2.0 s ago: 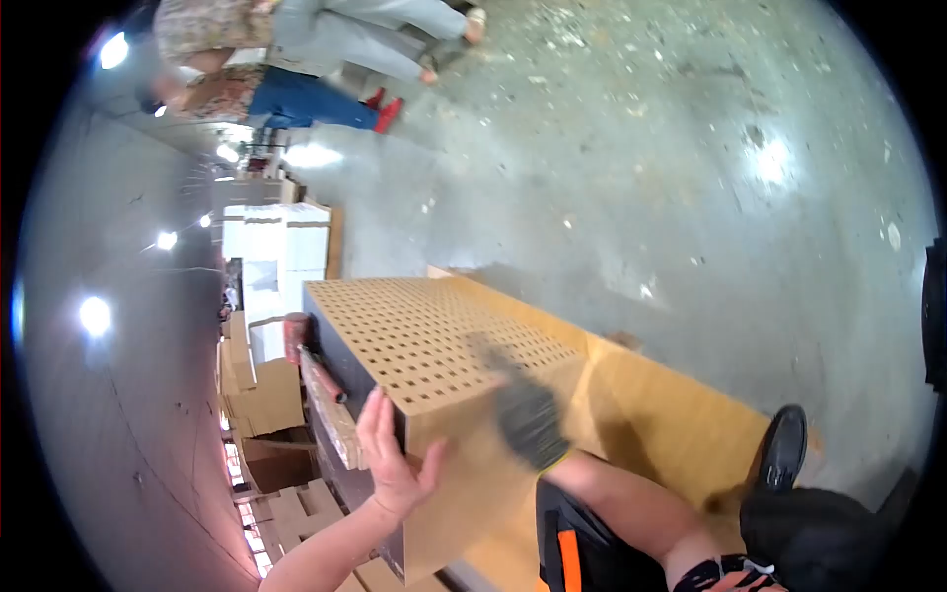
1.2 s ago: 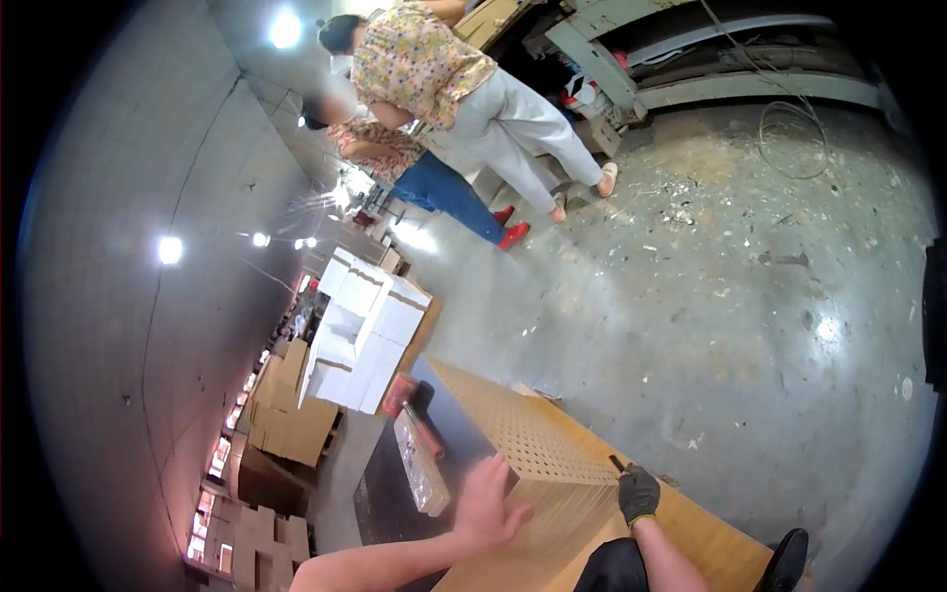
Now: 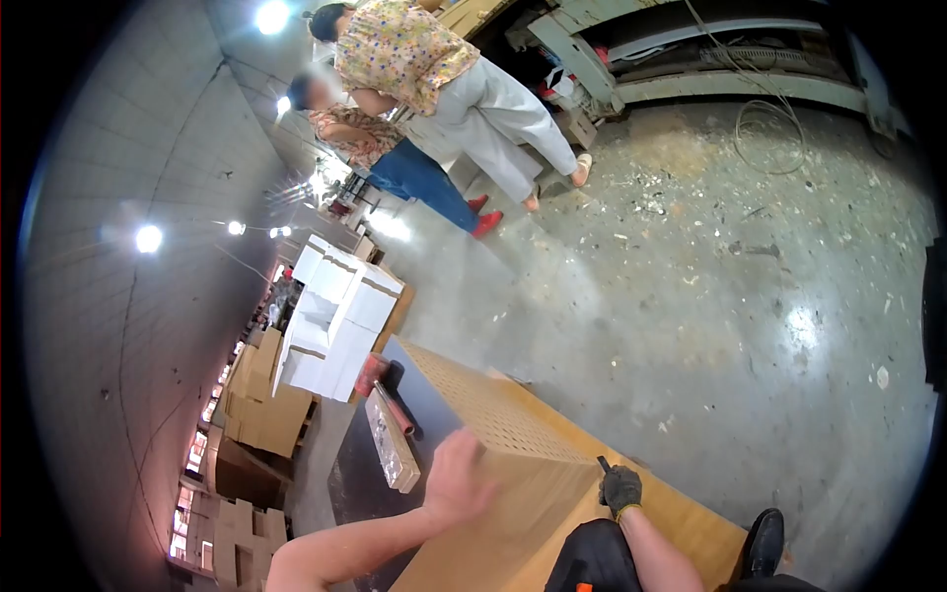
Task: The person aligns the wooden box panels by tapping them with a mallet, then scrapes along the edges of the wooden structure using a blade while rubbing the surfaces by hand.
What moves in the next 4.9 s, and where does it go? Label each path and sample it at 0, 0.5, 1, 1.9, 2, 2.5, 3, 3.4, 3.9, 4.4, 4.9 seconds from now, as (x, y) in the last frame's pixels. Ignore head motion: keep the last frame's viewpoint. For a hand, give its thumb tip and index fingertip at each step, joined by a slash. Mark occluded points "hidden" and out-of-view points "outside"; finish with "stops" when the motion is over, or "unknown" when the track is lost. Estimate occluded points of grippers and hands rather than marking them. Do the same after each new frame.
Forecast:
thin black scraper blade: (605, 465) (612, 497) (611, 472) (604, 459) (579, 453) (480, 461) (531, 444) (545, 429) (587, 441) (613, 452) (604, 460)
right hand: (604, 474)/(600, 481) (614, 504)/(614, 504) (615, 480)/(613, 486) (601, 476)/(604, 461) (577, 481)/(574, 464) (497, 495)/(488, 471) (533, 467)/(533, 443) (533, 463)/(533, 443) (566, 457)/(565, 440) (617, 465)/(619, 462) (601, 473)/(600, 460)

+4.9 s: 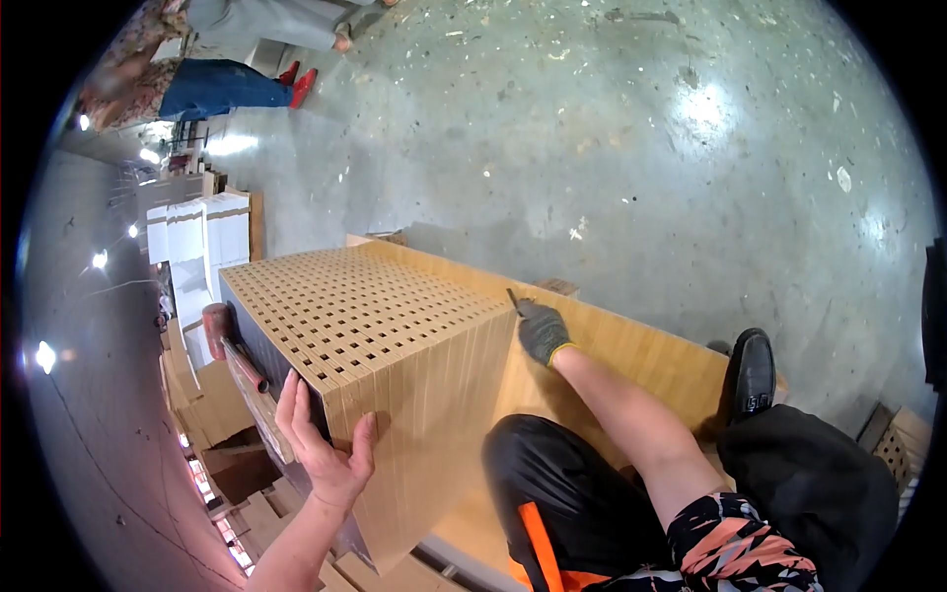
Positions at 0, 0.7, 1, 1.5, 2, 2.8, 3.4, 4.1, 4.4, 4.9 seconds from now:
thin black scraper blade: (515, 302) (338, 397) (362, 371) (290, 422) (341, 381) hidden hidden hidden (565, 402) (565, 402)
left hand: (361, 417)/(298, 381) (361, 419)/(298, 380) (362, 415)/(300, 378) (357, 413)/(298, 377) (360, 418)/(300, 381) (360, 416)/(297, 386) (358, 415)/(298, 386) (359, 416)/(296, 386) (320, 410)/(268, 388) (252, 363)/(248, 367)
right hand: (517, 319)/(510, 303) (372, 440)/(345, 402) (385, 423)/(363, 382) (338, 456)/(311, 416) (357, 433)/(336, 387) (562, 371)/(561, 354) (456, 571)/(402, 528) (445, 452)/(415, 424) (583, 326)/(600, 291) (584, 325)/(600, 296)

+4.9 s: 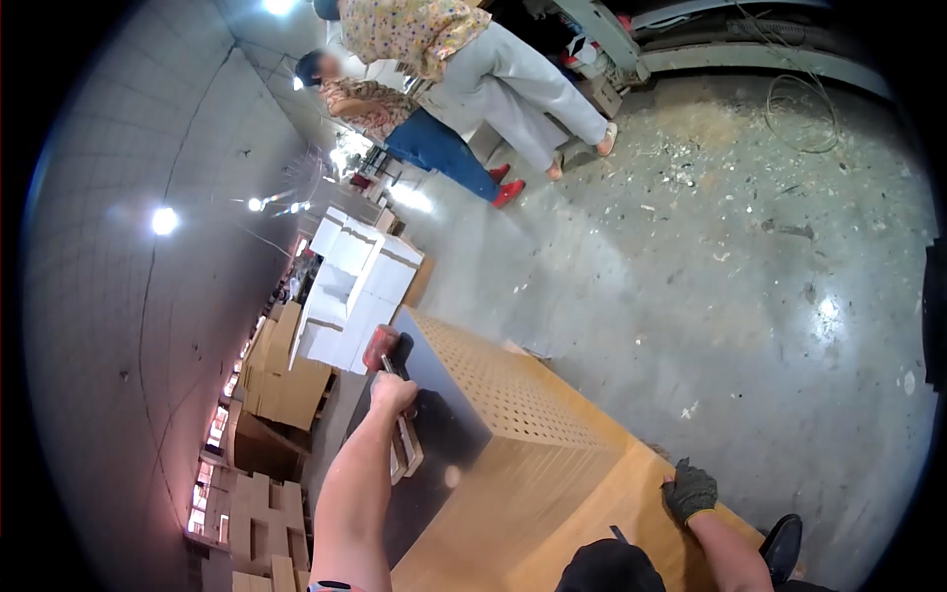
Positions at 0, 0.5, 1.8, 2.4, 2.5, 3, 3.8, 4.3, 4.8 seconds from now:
red rubber mallet: (385, 358) (427, 313) (600, 406) (582, 414) (586, 405) (571, 418) (552, 401) (576, 462) (538, 492)
left hand: (408, 388)/(399, 389) (446, 381)/(443, 386) (499, 471)/(464, 406) (501, 470)/(464, 407) unknown
right hand: (667, 480)/(687, 463) (665, 455)/(685, 432) (616, 443)/(617, 425) (611, 442)/(607, 431) (608, 439)/(604, 427) (601, 445)/(599, 432) (576, 438)/(576, 421) (548, 456)/(541, 429) (566, 484)/(571, 451)

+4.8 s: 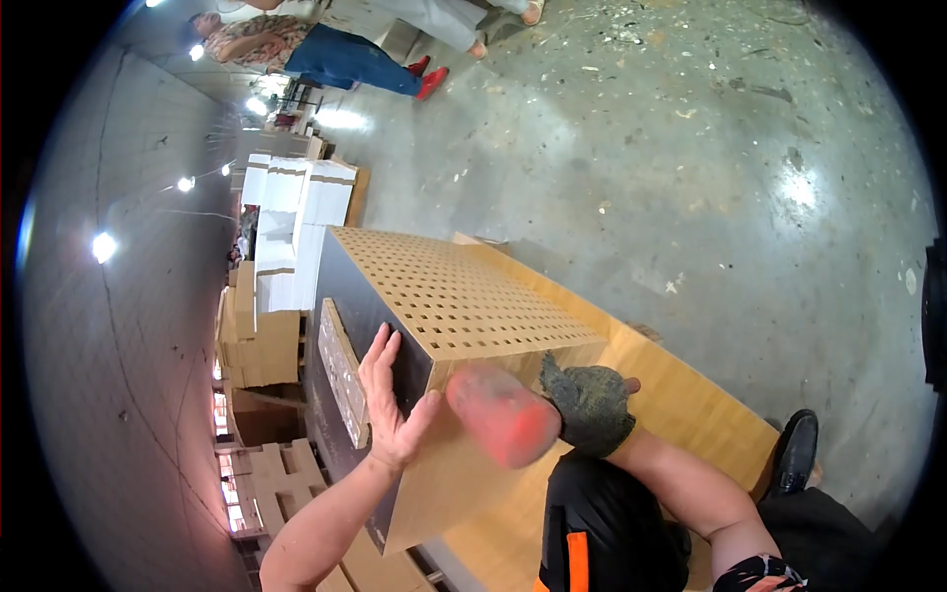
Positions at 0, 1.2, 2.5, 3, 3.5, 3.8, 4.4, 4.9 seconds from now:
red rubber mallet: (513, 414) (667, 316) (660, 332) (630, 353) (604, 475) (263, 338) (318, 399) (318, 395)
long worn wooden block: (343, 373) (332, 406) (340, 450) (343, 457) (330, 464) stops
left hand: (438, 397)/(394, 334) (350, 416)/(338, 419) (354, 465)/(347, 474) (360, 464)/(350, 476) (546, 530)/(494, 488) (350, 466)/(323, 457) (347, 432)/(339, 437) (398, 413)/(352, 371)
right hand: (546, 400)/(542, 358) (633, 364)/(650, 333) (629, 382)/(643, 351) (595, 422)/(607, 370) (484, 540)/(505, 489) (612, 395)/(631, 340) (686, 385)/(702, 356) (638, 445)/(643, 419)

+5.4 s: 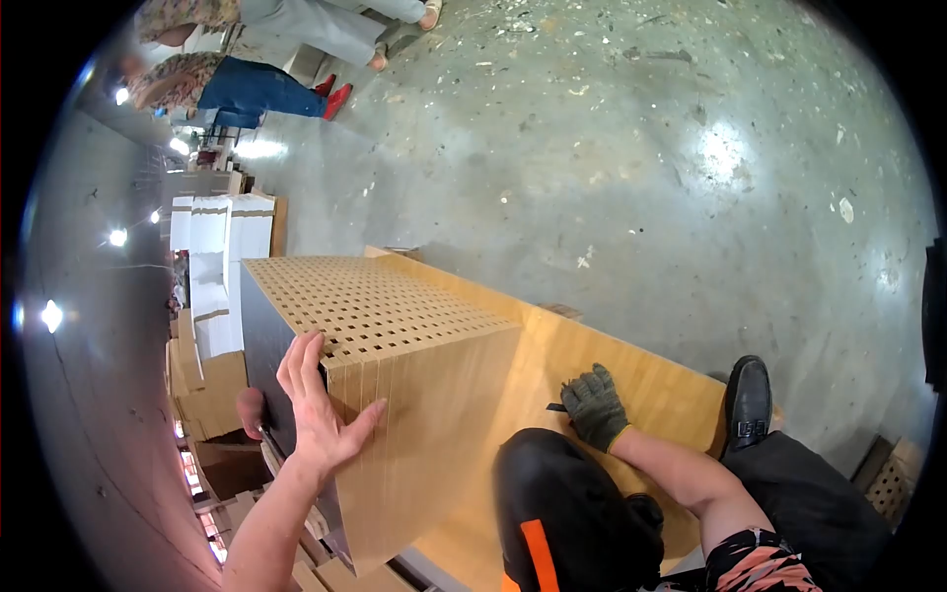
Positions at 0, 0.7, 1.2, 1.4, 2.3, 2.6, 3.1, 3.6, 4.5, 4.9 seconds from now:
red rubber mallet: (256, 422) (256, 422) (252, 427) (235, 404) (550, 365) (530, 389) (515, 376) (512, 383) (501, 395) (489, 392)
thin black scraper blade: (559, 407) (565, 403) (579, 407) (582, 405) (593, 396) stops
left hand: (369, 401)/(318, 334) (305, 408)/(260, 383) (279, 443)/(285, 456) (318, 494)/(305, 487) (363, 425)/(304, 373) stops
right hand: (570, 404)/(571, 395) (568, 401)/(569, 396) (569, 400)/(569, 384) (518, 418)/(517, 383) (528, 360)/(527, 367) (499, 392)/(497, 397) (487, 390)/(488, 400) (488, 395)/(487, 404) (471, 404)/(470, 385) (461, 383)/(458, 366)

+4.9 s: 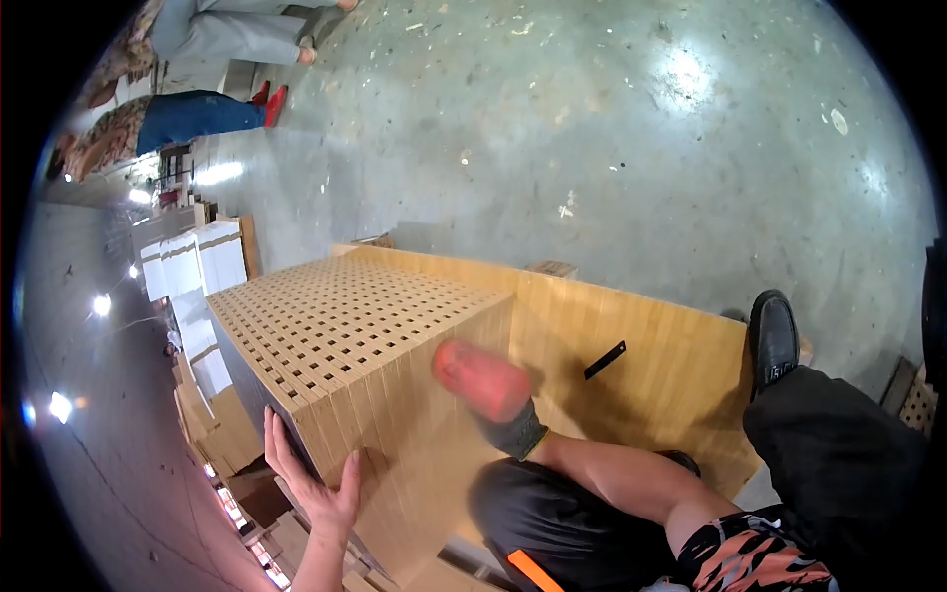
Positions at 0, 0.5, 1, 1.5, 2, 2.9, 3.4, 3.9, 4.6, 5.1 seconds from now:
red rubber mallet: (485, 385) (543, 353) (524, 353) (514, 365) (455, 400) (449, 425) (476, 386) (180, 470) (261, 476) (261, 477)
left hand: (353, 453)/(271, 415) (355, 455)/(273, 417) (352, 455)/(273, 416) (351, 454)/(272, 416) (352, 456)/(273, 418) (346, 455)/(272, 417) (371, 482)/(289, 445) (286, 537)/(272, 533) (286, 493)/(257, 484) (300, 476)/(279, 444)
right hand: (453, 380)/(445, 362) (501, 370)/(499, 380) (502, 363)/(504, 376) (492, 383)/(491, 388) (436, 399)/(418, 380) (426, 426)/(406, 411) (421, 438)/(423, 399) (339, 511)/(335, 388) (415, 366)/(465, 320) (361, 432)/(384, 364)

